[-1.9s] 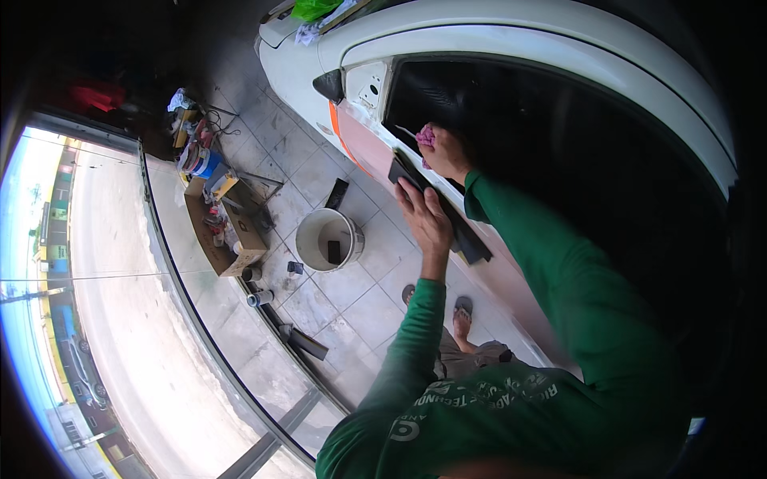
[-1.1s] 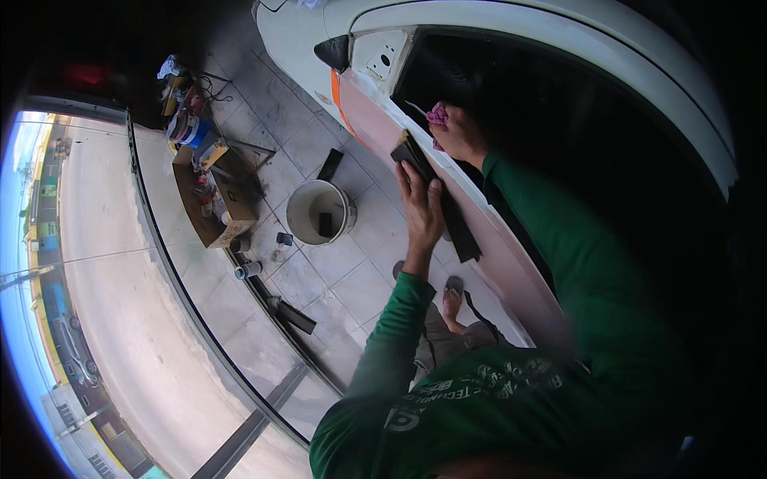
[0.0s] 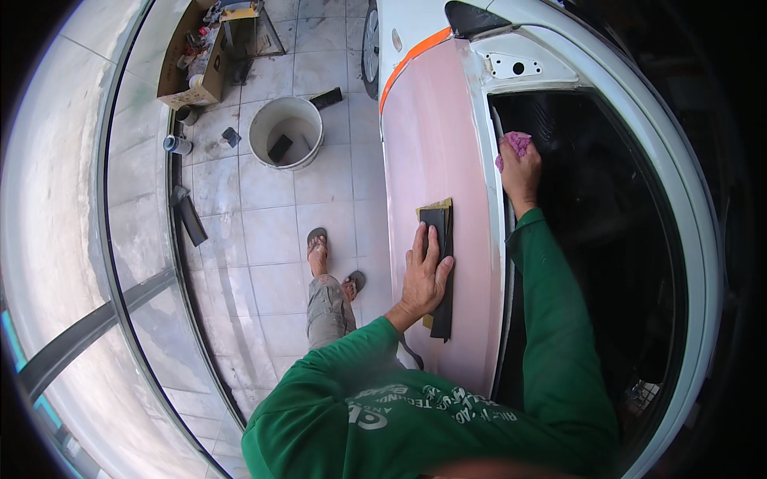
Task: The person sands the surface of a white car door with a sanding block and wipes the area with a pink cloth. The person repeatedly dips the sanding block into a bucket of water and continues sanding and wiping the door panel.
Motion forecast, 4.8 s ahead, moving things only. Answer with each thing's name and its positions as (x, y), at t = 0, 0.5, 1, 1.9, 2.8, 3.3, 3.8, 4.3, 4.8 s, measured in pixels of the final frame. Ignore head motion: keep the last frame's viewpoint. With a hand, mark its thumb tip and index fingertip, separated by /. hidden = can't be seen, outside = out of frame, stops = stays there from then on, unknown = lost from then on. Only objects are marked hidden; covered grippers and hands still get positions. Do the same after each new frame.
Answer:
long black sanding block with sandpaper: (440, 269) (435, 239) (378, 107) (226, 257) (210, 270) (196, 301) (138, 337) (265, 299) (331, 361)
pink cloth: (514, 145) (512, 144) (518, 154) hidden (395, 78) (479, 228) (450, 399) (272, 323) (321, 386)
left hand: (448, 259)/(431, 227) (443, 233)/(425, 202) (369, 81)/(372, 78) (226, 251)/(229, 252) (212, 266)/(214, 258) (199, 314)/(200, 301) (183, 325)/(184, 312) (262, 308)/(293, 284) (322, 375)/(359, 347)
right hand: (501, 138)/(504, 138) (499, 138)/(501, 140) (511, 143)/(520, 136) (292, 167)/(297, 160) (404, 56)/(413, 49) (462, 249)/(462, 254) (414, 394)/(422, 397) (278, 312)/(302, 286) (343, 373)/(329, 360)

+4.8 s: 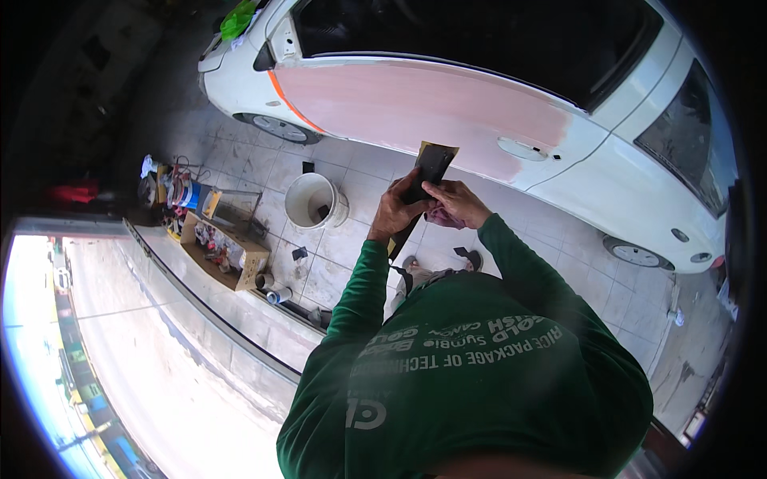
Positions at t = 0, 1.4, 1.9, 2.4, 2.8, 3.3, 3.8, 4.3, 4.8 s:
long black sanding block with sandpaper: (419, 192) (274, 133) (254, 114) (261, 112) (297, 159) (269, 186) (246, 142) (301, 100) (324, 82)
pink cloth: (443, 217) (273, 156) (237, 132) (241, 136) (247, 115) (274, 53) (270, 66) (276, 64) (316, 8)
left hand: (431, 207)/(417, 166) (252, 166)/(252, 147) (232, 129)/(256, 127) (236, 123)/(255, 134) (250, 116)/(257, 115) (274, 56)/(273, 53) (273, 63)/(275, 60) (276, 65)/(281, 66) (321, 6)/(323, 9)
right hand: (427, 183)/(426, 198) (267, 135)/(272, 135) (234, 113)/(259, 105) (247, 107)/(275, 109) (295, 152)/(317, 161) (267, 194)/(286, 185) (247, 140)/(261, 137) (305, 97)/(317, 94) (327, 74)/(340, 90)

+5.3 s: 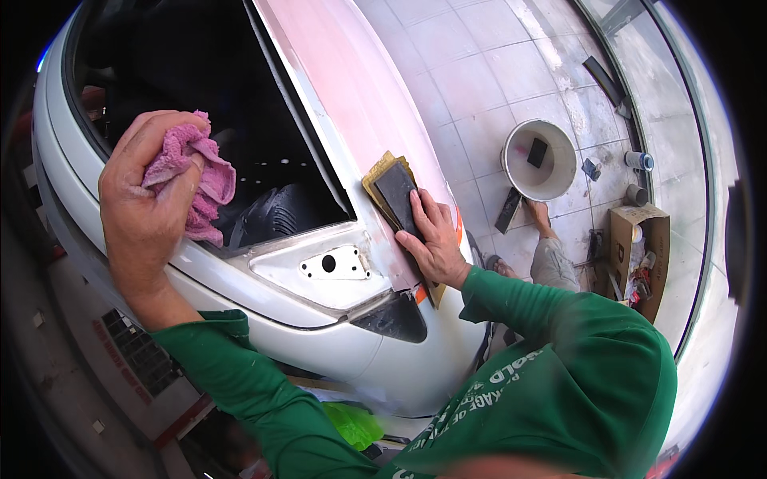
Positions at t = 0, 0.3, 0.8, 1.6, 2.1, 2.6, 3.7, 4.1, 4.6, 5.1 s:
long black sanding block with sandpaper: (407, 222) (353, 61) (320, 48) (333, 113) (385, 173) (343, 97) (292, 33) outside outside (279, 0)
pink cloth: (192, 174) (196, 157) (62, 63) (75, 83) (96, 78) (96, 61) (86, 87) (90, 81) (92, 81) (91, 87)
left hand: (189, 156)/(199, 120) (195, 144)/(208, 103) unknown
right hand: (398, 232)/(412, 189) (333, 56)/(336, 31) (294, 44)/(300, 17) (325, 121)/(325, 82) (380, 184)/(382, 143) (329, 95)/(339, 60) (279, 31)/(287, 9) outside outside outside

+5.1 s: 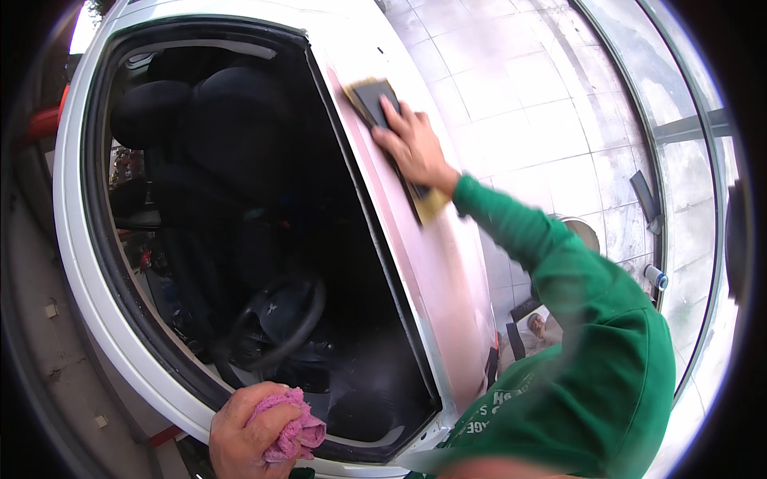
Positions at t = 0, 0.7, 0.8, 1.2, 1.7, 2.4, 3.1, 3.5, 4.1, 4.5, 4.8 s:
long black sanding block with sandpaper: (393, 146) (420, 124) (425, 174) (450, 301) (462, 367) (459, 236) (426, 278) (398, 112) (388, 67) (412, 199) (403, 139)
pink cloth: (288, 425) (290, 422) (283, 412) (328, 443) (312, 436) (329, 435) (316, 450) (241, 433) (243, 429) (247, 430) (246, 419)
left hand: (306, 441)/(297, 406) (298, 431)/(281, 405) (289, 425)/(272, 400) (321, 445)/(320, 430) (307, 436)/(308, 415) (329, 441)/(336, 422) (308, 450)/(312, 437) (246, 440)/(227, 411) (260, 430)/(250, 416) (266, 430)/(254, 417) (263, 419)/(249, 408)
right hand: (376, 137)/(378, 109) (388, 92)/(383, 78) (404, 160)/(405, 132) (442, 292)/(444, 263) (455, 360)/(468, 331) (440, 209)/(435, 195) (412, 274)/(416, 243) (365, 85)/(382, 58) (365, 46)/(361, 45) (402, 194)/(404, 160) (383, 129)/(388, 99)

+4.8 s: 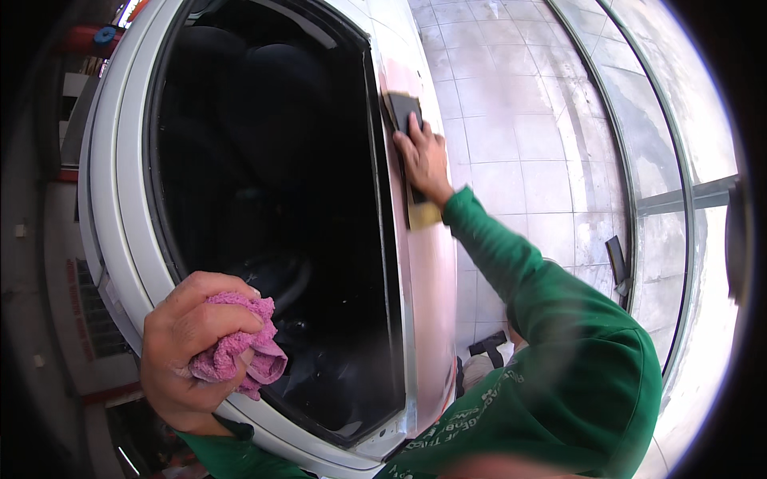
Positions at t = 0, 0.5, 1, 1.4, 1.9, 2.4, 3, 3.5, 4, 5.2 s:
long black sanding block with sandpaper: (411, 156) (415, 111) (421, 100) (425, 168) (431, 274) (428, 331) (426, 366) (415, 328) (427, 234) (423, 157)
pink cloth: (240, 345) (246, 343) (250, 322) (247, 330) (240, 352) (201, 333) (286, 396) (300, 413) (323, 420) (341, 433)
left hand: (256, 352)/(252, 327) (264, 360)/(251, 332) (266, 358)/(264, 329) (262, 367)/(261, 334) (259, 364)/(233, 338) (194, 331)/(192, 298) (287, 394)/(296, 374) (302, 409)/(311, 394) (324, 421)/(334, 403) (347, 444)/(357, 422)
right hand: (397, 142)/(407, 119) (407, 94)/(401, 88) (409, 80)/(420, 66) (418, 157)/(431, 131) (422, 280)/(436, 248) (419, 339)/(433, 308) (421, 368)/(437, 341) (408, 324)/(422, 294) (414, 217)/(425, 190) (411, 142)/(408, 131)

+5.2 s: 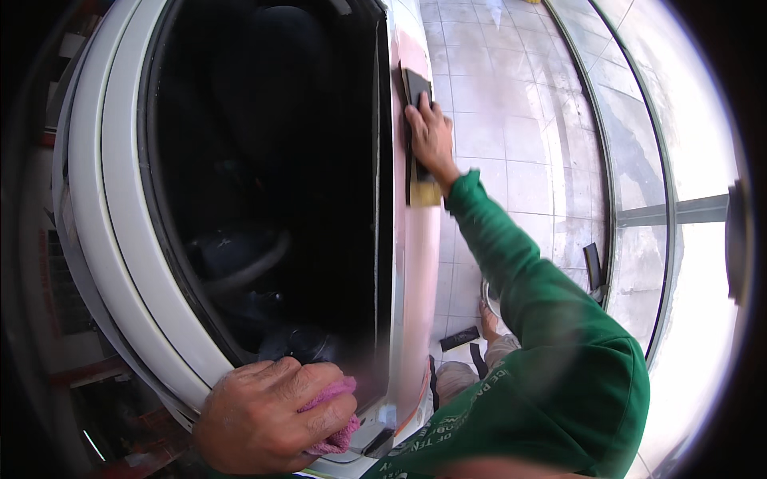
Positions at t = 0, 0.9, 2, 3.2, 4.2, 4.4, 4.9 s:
long black sanding block with sandpaper: (419, 132) (414, 116) (414, 231) (409, 324) (478, 253) (526, 290) (554, 348)
pink cloth: (332, 417) (341, 410) (317, 408) (281, 382) (291, 399) (289, 379) (496, 341)
left hand: (338, 432)/(353, 402) (355, 436)/(351, 408) (334, 439)/(337, 415) (281, 390)/(286, 352) (289, 411)/(274, 371) (288, 388)/(279, 348) (495, 345)/(503, 332)
right hand: (410, 115)/(406, 105) (402, 94)/(404, 75) (408, 242)/(421, 206) (402, 323)/(419, 295) (497, 224)/(471, 219) (554, 270)/(521, 262) (570, 335)/(554, 331)

